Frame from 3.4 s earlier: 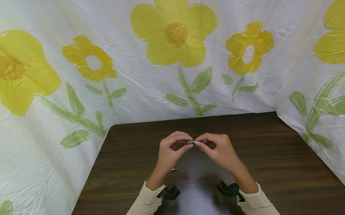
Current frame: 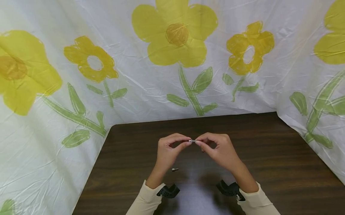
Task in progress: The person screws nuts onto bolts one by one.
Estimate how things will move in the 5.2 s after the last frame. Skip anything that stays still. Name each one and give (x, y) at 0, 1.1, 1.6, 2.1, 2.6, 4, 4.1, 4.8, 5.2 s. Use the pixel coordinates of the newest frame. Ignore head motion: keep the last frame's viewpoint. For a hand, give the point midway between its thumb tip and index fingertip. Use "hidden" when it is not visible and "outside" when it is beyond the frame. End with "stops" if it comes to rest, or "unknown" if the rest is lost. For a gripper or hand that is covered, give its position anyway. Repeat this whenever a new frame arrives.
silver socket-head bolt: (192, 141) (199, 160) (203, 168) (205, 172) stops
silver hex nut: (191, 141) (198, 160) (202, 168) (205, 172) stops
left hand: (188, 142) (196, 160) (201, 169) (202, 173) (202, 173) (200, 155) (200, 155) (201, 151) (201, 151)
right hand: (194, 144) (200, 162) (204, 169) (205, 173) (205, 173) (218, 151) stops

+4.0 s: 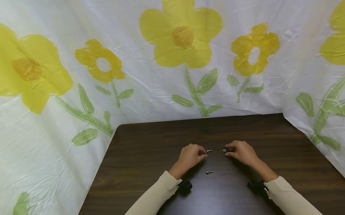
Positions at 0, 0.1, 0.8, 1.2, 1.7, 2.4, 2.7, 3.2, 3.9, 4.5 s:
smaller silver bolt: (210, 150) (210, 150) (209, 151) (209, 151) (209, 150) (209, 150) (207, 149) (206, 140) (204, 138) (203, 136)
silver hex nut: (224, 150) (224, 150) (224, 150) (224, 151) (223, 147) (222, 145) (220, 144) (217, 140) (210, 138) (205, 136)
left hand: (205, 155) (205, 155) (205, 151) (206, 151) (206, 151) (206, 151) (205, 150) (203, 141) (201, 139) (200, 137)
right hand: (223, 151) (223, 152) (221, 152) (221, 152) (221, 148) (219, 146) (218, 145) (215, 142) (208, 139) (203, 138)

